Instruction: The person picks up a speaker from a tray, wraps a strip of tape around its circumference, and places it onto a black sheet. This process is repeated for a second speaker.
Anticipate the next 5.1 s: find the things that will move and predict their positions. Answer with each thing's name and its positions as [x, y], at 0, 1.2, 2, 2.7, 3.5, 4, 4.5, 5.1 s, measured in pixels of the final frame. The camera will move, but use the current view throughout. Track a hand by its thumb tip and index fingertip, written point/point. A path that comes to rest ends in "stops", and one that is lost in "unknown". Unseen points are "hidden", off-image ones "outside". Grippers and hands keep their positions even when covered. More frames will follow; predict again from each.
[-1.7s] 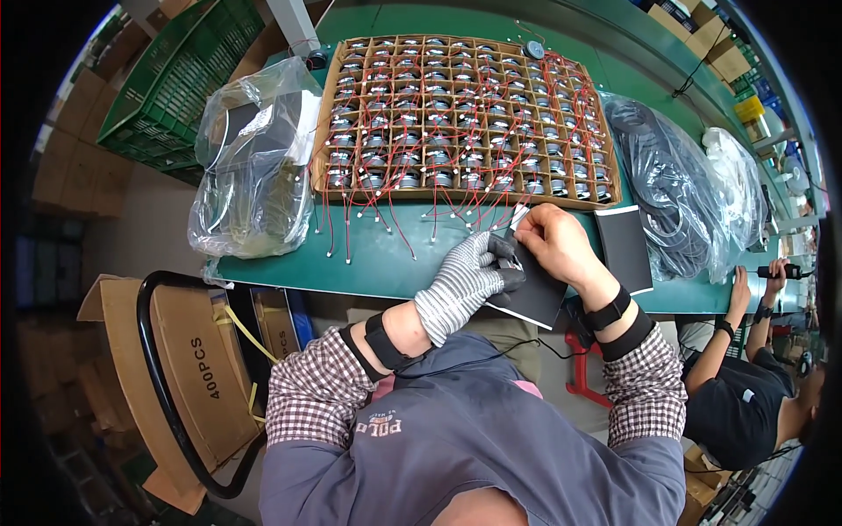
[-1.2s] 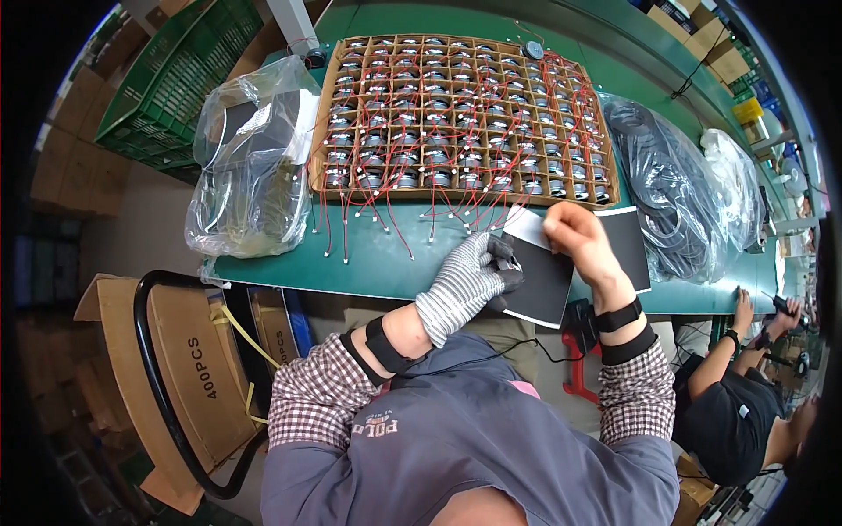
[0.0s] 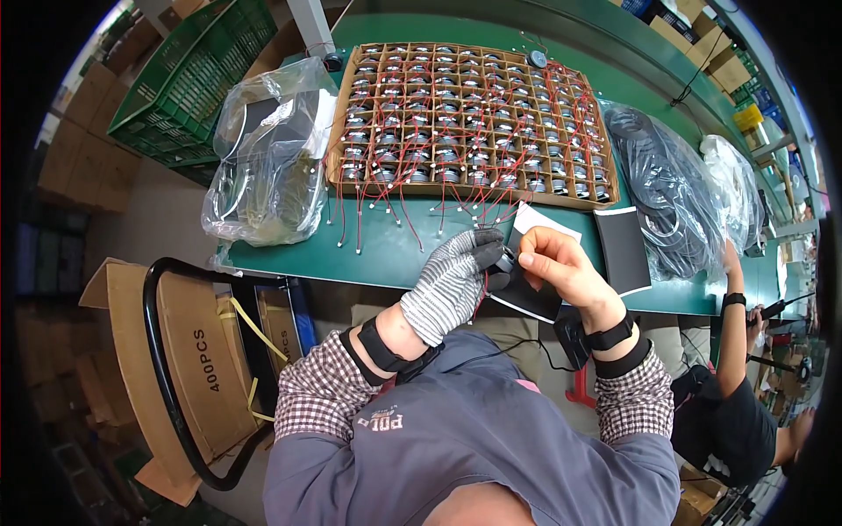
small round speaker with red wire: [503, 262] [457, 237] [443, 227] [470, 241] [435, 228] [454, 236] [461, 250] [461, 256]
thin black tape strip: [517, 258] [507, 252] [496, 245] [498, 223] [484, 240] [491, 224] [469, 227] [456, 239]
left hand: [499, 262]/[504, 247] [474, 241]/[464, 216] [436, 221]/[437, 207] [451, 235]/[468, 220] [417, 220]/[425, 207] [433, 229]/[453, 219] [440, 242]/[460, 231] [435, 242]/[466, 232]
right hand: [520, 258]/[529, 264] [538, 260]/[561, 266] [538, 267]/[551, 274] [519, 216]/[533, 224] [528, 259]/[547, 264] [512, 228]/[525, 235] [475, 218]/[489, 215] [460, 235]/[475, 234]

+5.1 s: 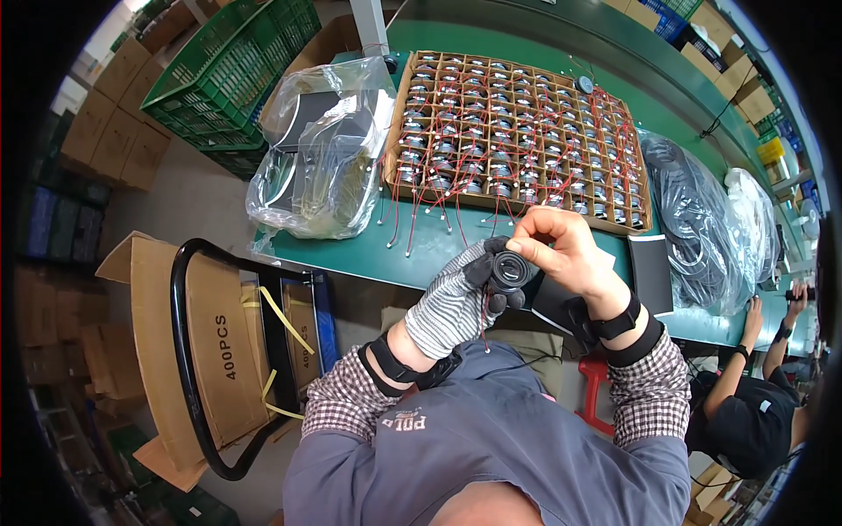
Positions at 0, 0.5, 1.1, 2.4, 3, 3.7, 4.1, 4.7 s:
small round speaker with red wire: [510, 268] [523, 271] [518, 263] [551, 73] [558, 79] [568, 88] [562, 83] [562, 83]
small round speaker with red wire: [584, 84] [584, 84] [584, 84] [583, 89] [604, 70] [613, 83] [592, 80] [586, 83]
thin black tape strip: [507, 251] [510, 270] [504, 265] hidden hidden hidden hidden hidden
left hand: [489, 252]/[515, 246] [515, 268]/[527, 250] [519, 291]/[524, 259] [573, 76]/[557, 72] [568, 82]/[546, 75] [566, 85]/[553, 77] [554, 61]/[548, 59] [555, 225]/[556, 215]
right hand: [511, 248]/[524, 248] [537, 260]/[522, 255] [527, 290]/[507, 242] [581, 79]/[591, 85] [600, 61]/[595, 66] [612, 71]/[606, 75] [579, 79]/[585, 79] [621, 142]/[624, 137]

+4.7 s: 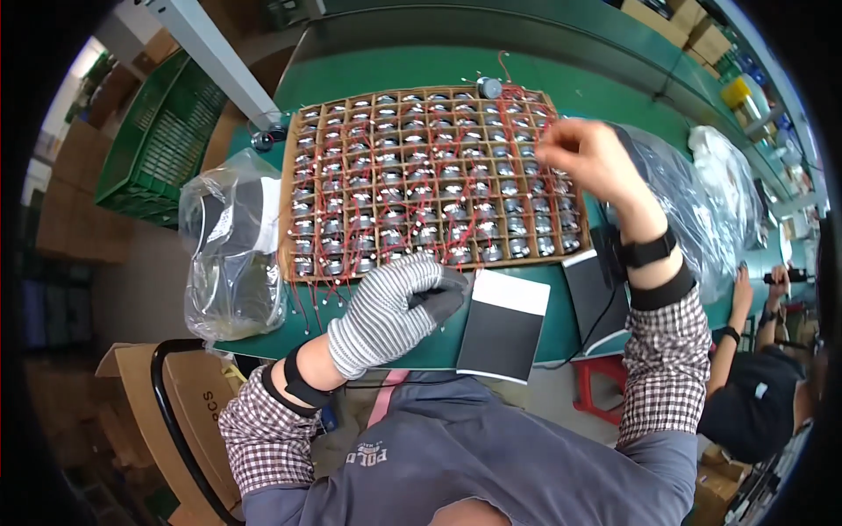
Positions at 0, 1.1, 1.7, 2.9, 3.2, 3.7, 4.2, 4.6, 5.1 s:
small round speaker with red wire: [518, 249] [549, 243] [506, 311] [472, 347] [473, 336] [466, 336] [463, 342] [459, 349] [453, 349]
thin black tape strip: hidden hidden hidden hidden [484, 296] [617, 283] [480, 338] [475, 338] [474, 342]
left hand: [452, 294]/[455, 280] [487, 353]/[491, 343] [474, 322]/[488, 317] [474, 337]/[482, 320] [475, 334]/[480, 317] [469, 328]/[474, 311] [459, 331]/[470, 317] [456, 333]/[467, 322] [461, 341]/[467, 326]
right hand: [541, 157]/[546, 148] [538, 214]/[556, 220] [552, 253]/[551, 262] [489, 301]/[495, 292] [489, 296]/[498, 291] [635, 275]/[621, 270] [484, 345]/[493, 347] [478, 343]/[487, 346] [477, 346]/[485, 350]

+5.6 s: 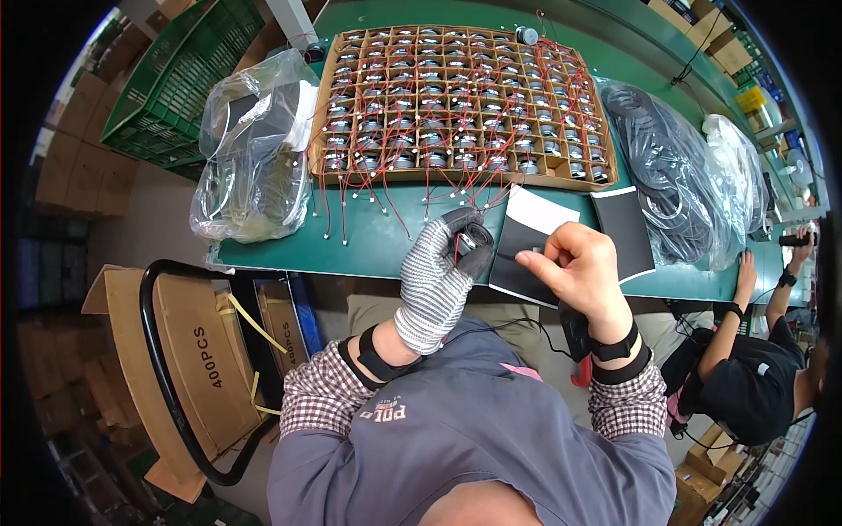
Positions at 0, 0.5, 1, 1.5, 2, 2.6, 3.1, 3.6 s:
small round speaker with red wire: [468, 242] [460, 229] [490, 254] [482, 263] [486, 264] [536, 222] [561, 164] hidden
thin black tape strip: [509, 254] [517, 251] [509, 232] [476, 244] [473, 263] hidden hidden hidden
left hand: [485, 253]/[472, 214] [459, 235]/[457, 210] [472, 251]/[486, 225] [481, 275]/[484, 223] [471, 250]/[491, 222] [544, 212]/[539, 196] [579, 181]/[562, 152] [574, 178]/[553, 157]
right hand: [537, 255]/[557, 261] [560, 260]/[566, 261] [527, 225]/[534, 228] [477, 235]/[483, 235] [492, 258]/[477, 247] [551, 191]/[531, 175] [582, 158]/[591, 163] [595, 149]/[594, 157]

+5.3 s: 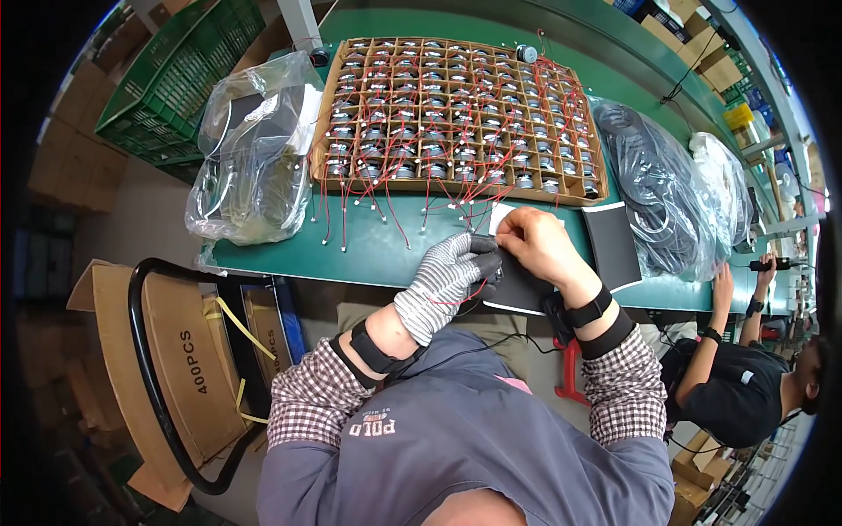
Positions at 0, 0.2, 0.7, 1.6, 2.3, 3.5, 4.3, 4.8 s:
small round speaker with red wire: [492, 272] [489, 271] [489, 259] [489, 247] [497, 257] [487, 261] [456, 245] [446, 239]
black tape sheet with white backing: [521, 270] [521, 270] [537, 251] [505, 259] [503, 267] stops
thin black tape strip: hidden [502, 237] [566, 244] [617, 244] [513, 251] [498, 253] [500, 263] [496, 246]
left hand: [493, 261]/[496, 248] [496, 262]/[496, 250] [484, 248]/[486, 237] [498, 266]/[499, 245] [489, 267]/[497, 242] [481, 253]/[484, 241] [474, 259]/[458, 220] [465, 253]/[447, 216]
right hand: [503, 240]/[508, 236] [510, 237]/[515, 234] [610, 226]/[603, 232] [637, 238]/[631, 243] [518, 262]/[524, 266] [501, 262]/[508, 268] [528, 266]/[557, 271] [522, 262]/[533, 264]

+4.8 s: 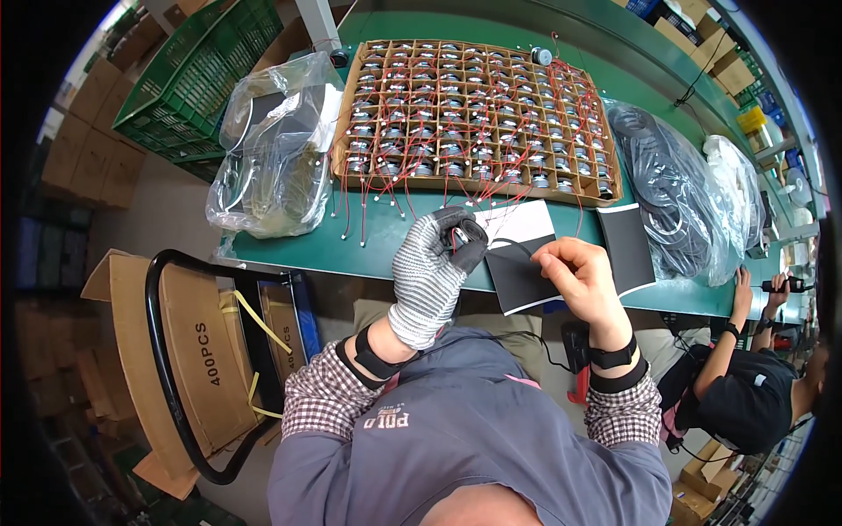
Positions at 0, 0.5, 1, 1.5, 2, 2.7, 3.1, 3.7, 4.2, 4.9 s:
small round speaker with red wire: [463, 235] [461, 231] [469, 232] [454, 229] [448, 229] [487, 265] [484, 272] [513, 265] [561, 251] [588, 177]
thin black tape strip: [512, 243] [513, 247] [509, 241] [499, 237] [496, 248] [492, 241] [477, 255] [500, 263] hidden hidden
left hand: [482, 249]/[465, 213] [462, 231]/[460, 208] [454, 232]/[464, 215] [436, 228]/[449, 213] [425, 225]/[440, 213] [464, 253]/[486, 232] [466, 261]/[494, 241] [507, 268]/[517, 249] [562, 228]/[568, 230] [611, 186]/[597, 178]
right hand: [537, 260]/[548, 263] [548, 263]/[560, 266] [542, 246]/[551, 250] [536, 246]/[547, 252] [532, 264]/[544, 270] [491, 229]/[502, 231] [480, 245]/[488, 244] [518, 278]/[501, 248] [576, 220]/[552, 203] [602, 173]/[610, 178]

